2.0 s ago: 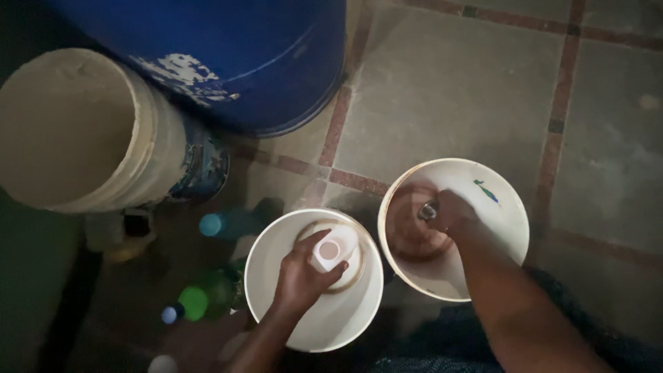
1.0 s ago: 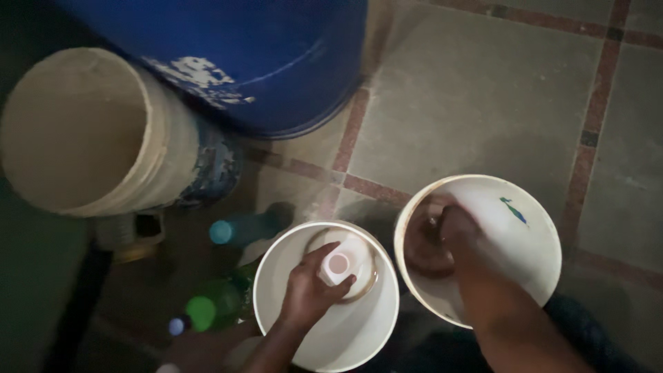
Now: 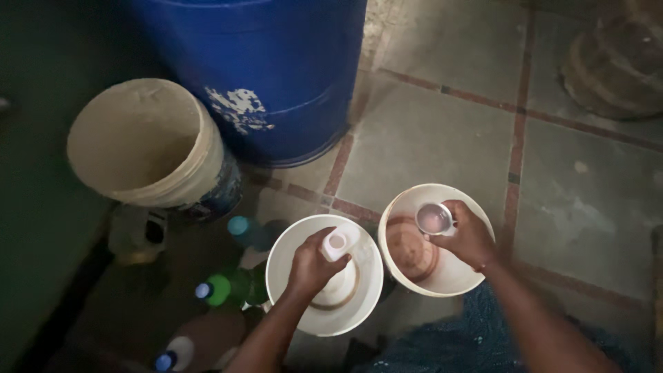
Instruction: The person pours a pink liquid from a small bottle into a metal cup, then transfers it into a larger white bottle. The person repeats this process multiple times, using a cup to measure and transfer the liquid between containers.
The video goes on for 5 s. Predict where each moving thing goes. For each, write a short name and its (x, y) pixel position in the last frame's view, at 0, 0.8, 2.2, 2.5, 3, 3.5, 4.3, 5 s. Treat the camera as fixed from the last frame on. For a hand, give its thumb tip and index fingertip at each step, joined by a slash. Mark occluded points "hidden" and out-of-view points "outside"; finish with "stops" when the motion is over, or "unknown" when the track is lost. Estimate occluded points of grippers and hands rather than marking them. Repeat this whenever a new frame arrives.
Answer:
small steel cup: (434, 220) (397, 234) (377, 235) stops
left hand: (350, 256)/(333, 227) (358, 261)/(344, 229) stops
right hand: (429, 237)/(443, 206) (389, 258)/(403, 215) (377, 257)/(380, 213) (381, 260)/(378, 215) (380, 259)/(378, 214) (378, 260)/(375, 215) (377, 258)/(374, 212) (378, 258)/(370, 211)

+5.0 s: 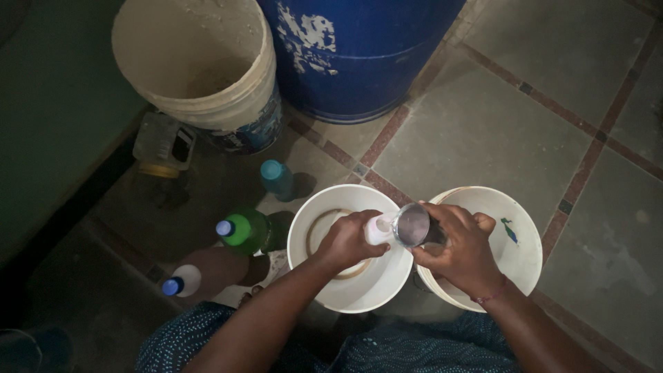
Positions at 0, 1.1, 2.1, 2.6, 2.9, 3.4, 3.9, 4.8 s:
small steel cup: (418, 226) (416, 225) (414, 227) (413, 228) (412, 228) (411, 230) (411, 231) (436, 219)
right hand: (413, 254)/(422, 204) (411, 254)/(418, 204) (407, 255)/(415, 203) (407, 254)/(414, 204) (406, 255)/(412, 206) (405, 254)/(410, 207) (404, 256)/(406, 208) (430, 250)/(452, 203)

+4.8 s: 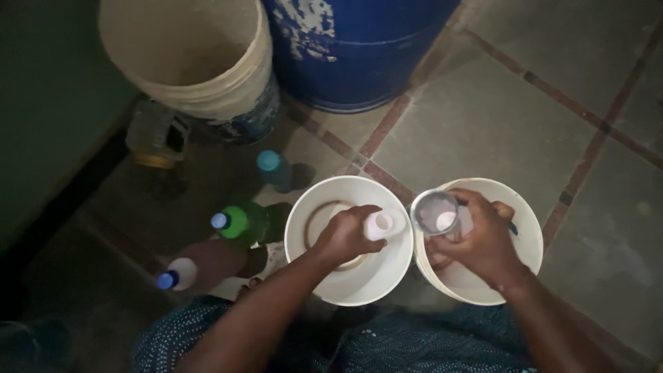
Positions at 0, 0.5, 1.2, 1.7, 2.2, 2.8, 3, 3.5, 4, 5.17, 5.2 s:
small steel cup: (436, 213) (467, 219) (438, 227) (427, 232) (423, 240) (443, 216) (455, 225) (519, 222) (507, 211) (437, 215) (436, 216)
white plastic bottle: (378, 227) (372, 222) (368, 217) (365, 215) (364, 218) (365, 219) (367, 221) (373, 228) (380, 225) stops
left hand: (384, 246)/(378, 209) (381, 237)/(373, 202) (375, 234)/(364, 200) (371, 231)/(361, 200) (370, 233)/(359, 202) (373, 234)/(363, 201) (377, 234)/(366, 200) (385, 241)/(375, 204) (388, 241)/(380, 202) (394, 244)/(386, 205) (394, 244)/(386, 205)
right hand: (430, 245)/(452, 196) (460, 236)/(473, 213) (432, 229)/(444, 237) (429, 227)/(437, 234) (433, 224)/(438, 228) (435, 222)/(440, 215) (445, 234)/(455, 221) (499, 243)/(527, 208) (481, 232)/(521, 191) (429, 243)/(453, 196) (429, 243)/(452, 197)

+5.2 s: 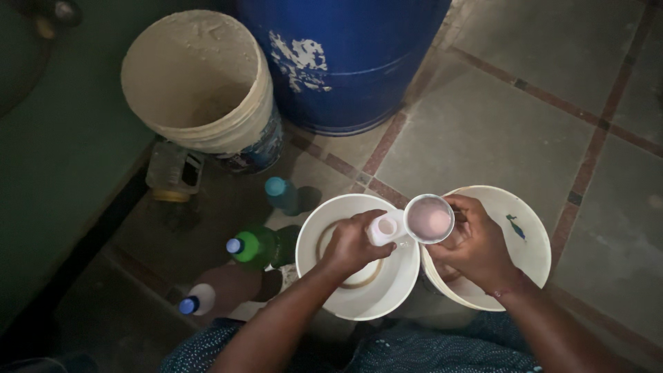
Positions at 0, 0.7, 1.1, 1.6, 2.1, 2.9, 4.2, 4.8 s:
right hand: (425, 246)/(443, 201) (422, 250)/(436, 204) (422, 251)/(432, 203) (422, 250)/(431, 200) (421, 249)/(429, 201) (419, 249)/(425, 201) (415, 250)/(422, 200) (417, 252)/(427, 205)

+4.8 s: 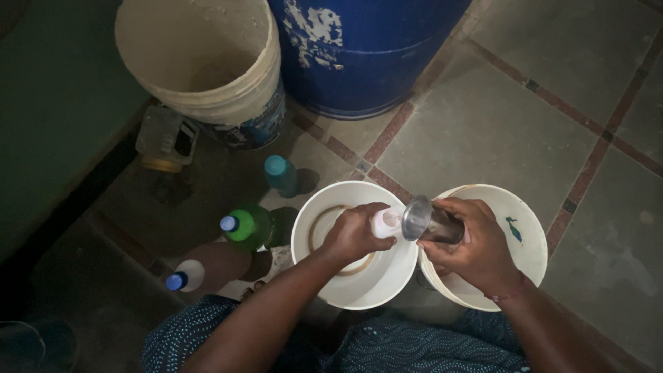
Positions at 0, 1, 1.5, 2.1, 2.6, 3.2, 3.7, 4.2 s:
small steel cup: (430, 222) (427, 225) (423, 225) (463, 225) (480, 242) (456, 241) (432, 248) (424, 260)
white plastic bottle: (385, 224) (385, 225) (385, 226) (383, 233) (378, 237) (372, 228) (369, 219) (368, 218)
left hand: (394, 243)/(388, 207) (394, 244)/(389, 208) (393, 247)/(389, 210) (391, 251)/(386, 214) (387, 253)/(379, 216) (379, 242)/(370, 208) (375, 233)/(365, 203) (372, 233)/(361, 204)
right hand: (422, 249)/(439, 202) (418, 248)/(430, 205) (413, 249)/(425, 207) (456, 248)/(476, 203) (473, 258)/(492, 225) (447, 241)/(460, 251) (431, 247)/(439, 251) (428, 246)/(432, 252)

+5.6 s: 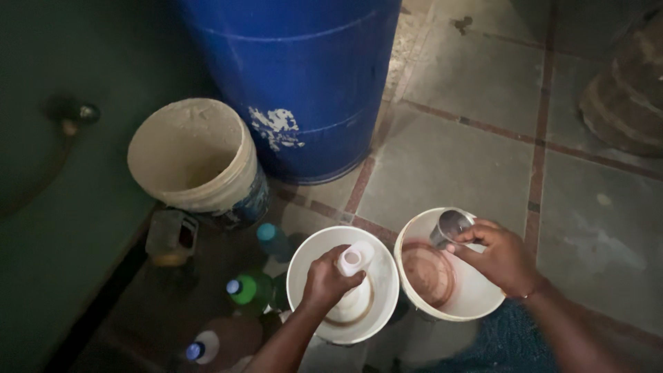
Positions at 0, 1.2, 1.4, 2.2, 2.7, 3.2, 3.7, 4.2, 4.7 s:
small steel cup: (451, 229) (391, 244) (388, 246) (383, 250) stops
right hand: (452, 250)/(459, 240) (391, 270)/(393, 221) (388, 273)/(388, 222) (386, 274)/(380, 223) (386, 276)/(379, 225) (386, 274)/(380, 224) (385, 275)/(375, 224) (386, 278)/(387, 231) (386, 274)/(387, 238)

